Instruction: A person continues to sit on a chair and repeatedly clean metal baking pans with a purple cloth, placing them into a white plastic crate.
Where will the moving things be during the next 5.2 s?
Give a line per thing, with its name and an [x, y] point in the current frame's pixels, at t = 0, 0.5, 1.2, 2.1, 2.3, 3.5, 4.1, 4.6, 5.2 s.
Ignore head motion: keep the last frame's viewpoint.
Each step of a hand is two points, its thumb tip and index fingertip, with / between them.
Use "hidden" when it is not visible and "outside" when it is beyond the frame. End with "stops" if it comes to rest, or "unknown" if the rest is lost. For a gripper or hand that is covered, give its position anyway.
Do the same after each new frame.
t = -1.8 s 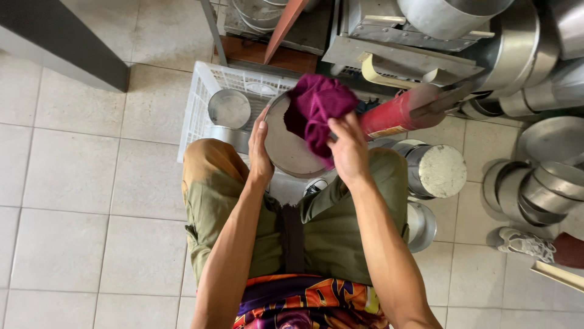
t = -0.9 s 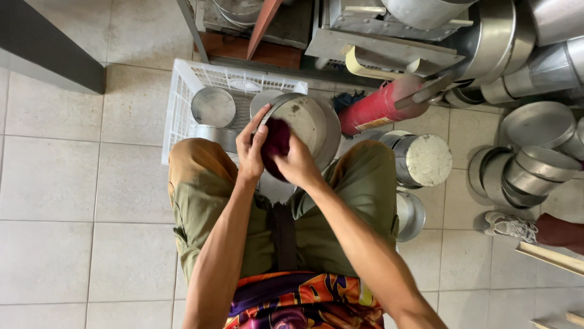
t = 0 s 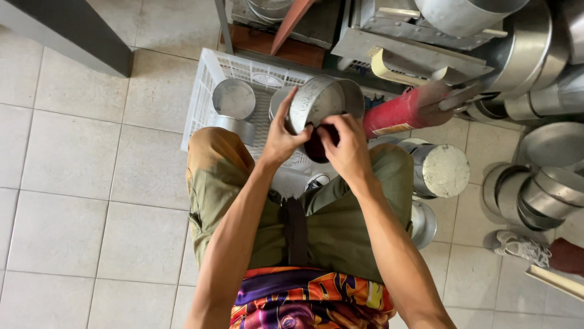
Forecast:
purple cloth: [318, 143] [361, 145] [373, 146] [303, 142] [298, 137] [290, 128] [285, 146] [279, 128] [300, 129]
large round metal baking pan: [326, 114] [366, 120] [379, 119] [326, 117] [331, 117] [325, 126] [317, 123] [315, 113] [326, 107]
left hand: [319, 133]/[299, 88] [338, 117]/[339, 85] [341, 117]/[346, 88] [293, 111]/[294, 81] [297, 110]/[297, 86] [276, 116]/[275, 97] [271, 105]/[284, 92] [269, 112]/[275, 93] [288, 120]/[282, 99]
right hand: [322, 134]/[324, 128] [231, 218]/[257, 206] [235, 222]/[262, 207] [312, 155]/[307, 141] [297, 146]/[295, 127] [289, 149]/[289, 124] [290, 162]/[279, 144] [276, 145]/[272, 135] [295, 150]/[292, 134]

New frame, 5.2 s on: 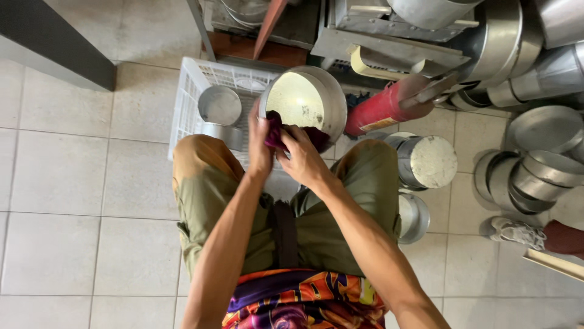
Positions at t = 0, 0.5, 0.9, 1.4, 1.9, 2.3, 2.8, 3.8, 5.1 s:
purple cloth: [281, 133] [291, 152] [274, 145] [282, 153] [297, 149] [277, 143] [316, 111] [298, 113] [307, 118]
large round metal baking pan: [304, 110] [299, 123] [298, 127] [293, 123] [293, 126] [293, 117] [293, 119] [298, 142] [302, 143]
left hand: [266, 125]/[260, 105] [269, 114]/[266, 101] [269, 133]/[264, 116] [264, 124]/[256, 109] [239, 106]/[256, 103] [264, 113]/[249, 113] [271, 138]/[262, 93] [277, 140]/[283, 118] [277, 133]/[283, 124]
right hand: [278, 154]/[274, 139] [300, 165]/[285, 161] [277, 157]/[264, 136] [282, 187]/[263, 155] [308, 176]/[293, 168] [268, 170]/[264, 147] [314, 133]/[315, 130] [311, 145]/[292, 130] [322, 132]/[317, 122]

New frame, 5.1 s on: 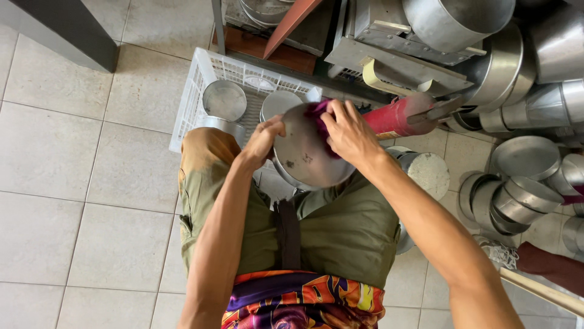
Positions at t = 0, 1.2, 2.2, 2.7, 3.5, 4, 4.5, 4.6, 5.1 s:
purple cloth: [320, 122] [293, 155] [303, 122] [290, 153] [291, 161] [287, 139] [289, 145] [289, 134] [301, 151]
large round metal baking pan: [312, 146] [304, 116] [314, 154] [315, 132] [311, 137] [320, 139] [317, 137] [316, 135] [310, 124]
left hand: [289, 134]/[295, 125] [281, 137]/[275, 98] [282, 120]/[284, 134] [280, 119]/[285, 102] [275, 117]/[281, 106] [284, 124]/[294, 110] [287, 123]/[293, 105] [288, 126]/[292, 103] [288, 141]/[290, 103]
right hand: [333, 137]/[330, 127] [295, 161]/[287, 148] [312, 144]/[304, 136] [289, 159]/[288, 158] [311, 169]/[292, 169] [286, 164]/[285, 133] [294, 163]/[283, 143] [293, 153]/[285, 127] [301, 160]/[311, 157]

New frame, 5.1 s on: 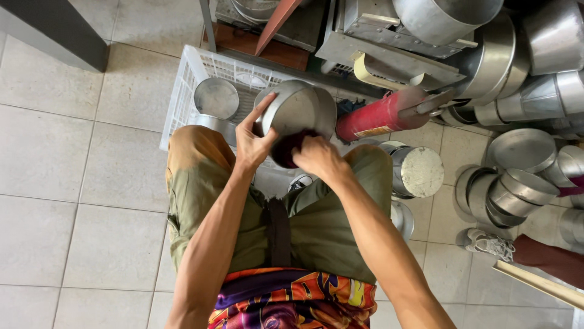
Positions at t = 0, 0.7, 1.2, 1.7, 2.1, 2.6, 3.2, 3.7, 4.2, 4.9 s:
purple cloth: [291, 148] [333, 124] [327, 148] [343, 138] [311, 119] [329, 110] [275, 117] [310, 114] [326, 108] [450, 298]
large round metal baking pan: [297, 120] [304, 115] [309, 116] [263, 101] [274, 108] [286, 115] [300, 138] [289, 126] [287, 124] [452, 244]
left hand: [275, 137]/[276, 98] [300, 152]/[301, 122] [242, 115]/[254, 125] [221, 118]/[232, 114] [242, 124]/[248, 129] [241, 114]/[254, 117] [261, 135]/[252, 102] [258, 109]/[260, 128] [249, 114]/[269, 113] [423, 255]/[417, 261]
right hand: [291, 157]/[302, 154] [346, 112]/[333, 108] [337, 128]/[332, 121] [370, 130]/[362, 135] [301, 139]/[318, 113] [333, 114]/[333, 88] [259, 159]/[261, 151] [309, 113]/[318, 88] [332, 106]/[335, 84] [459, 275]/[448, 269]

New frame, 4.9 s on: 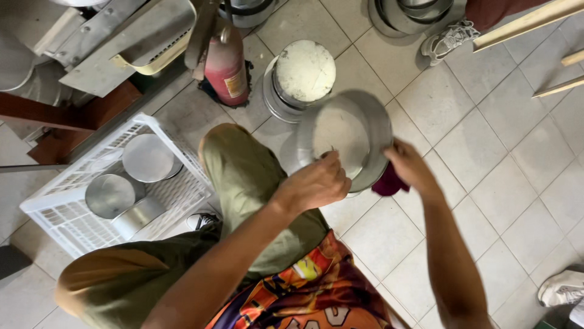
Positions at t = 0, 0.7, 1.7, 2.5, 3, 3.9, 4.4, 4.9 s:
purple cloth: [390, 181] [331, 118] [331, 113] [143, 164] [131, 175] [137, 146] [69, 226] [73, 196]
large round metal baking pan: [345, 142] [319, 65] [312, 68] stops
medium round metal baking pan: [149, 158] [149, 158] [149, 158] [155, 161] [149, 152] [100, 184] [148, 189] [128, 195]
left hand: [329, 178]/[325, 193] [333, 169]/[334, 157] [204, 141]/[208, 125] [154, 177]/[150, 188] [140, 167]/[153, 187] [34, 237]/[84, 217] [94, 225]/[121, 210] [79, 240]/[108, 222]
right hand: [376, 158]/[374, 152] [335, 91]/[345, 93] [348, 93]/[350, 94] [147, 151]/[141, 141] [132, 165]/[127, 151] [148, 126]/[142, 124] [97, 247]/[68, 229] [103, 211]/[71, 197]

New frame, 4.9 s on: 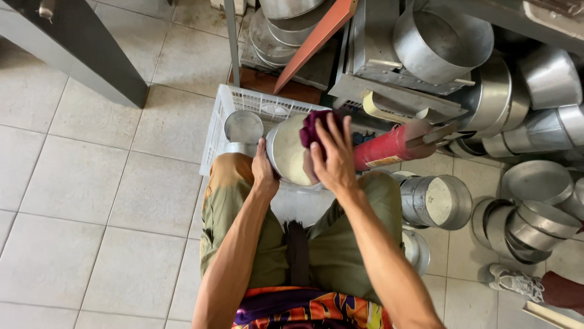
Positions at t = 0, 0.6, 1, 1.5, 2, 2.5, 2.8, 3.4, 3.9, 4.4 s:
purple cloth: [319, 128] [312, 148] [304, 148] [308, 153] [309, 174] [313, 152] [314, 173] [309, 172] [334, 182] [314, 160]
medium round metal baking pan: [297, 150] [301, 148] [320, 167] [297, 145] [301, 160] [315, 164] [302, 170] [302, 173] [308, 166] [302, 171]
left hand: [264, 143]/[272, 150] [268, 147]/[279, 152] [289, 162]/[290, 155] [260, 141]/[269, 147] [279, 144]/[290, 162] [292, 150]/[307, 156] [286, 151]/[300, 161] [293, 149]/[283, 175] [292, 157]/[297, 153] [278, 150]/[282, 173]
right hand: [316, 149]/[318, 127] [313, 159]/[309, 138] [279, 173]/[268, 158] [306, 164]/[318, 139] [319, 146]/[307, 134] [291, 178]/[286, 156] [316, 151]/[310, 132] [312, 152]/[315, 129] [334, 158]/[329, 161] [292, 169]/[291, 152]

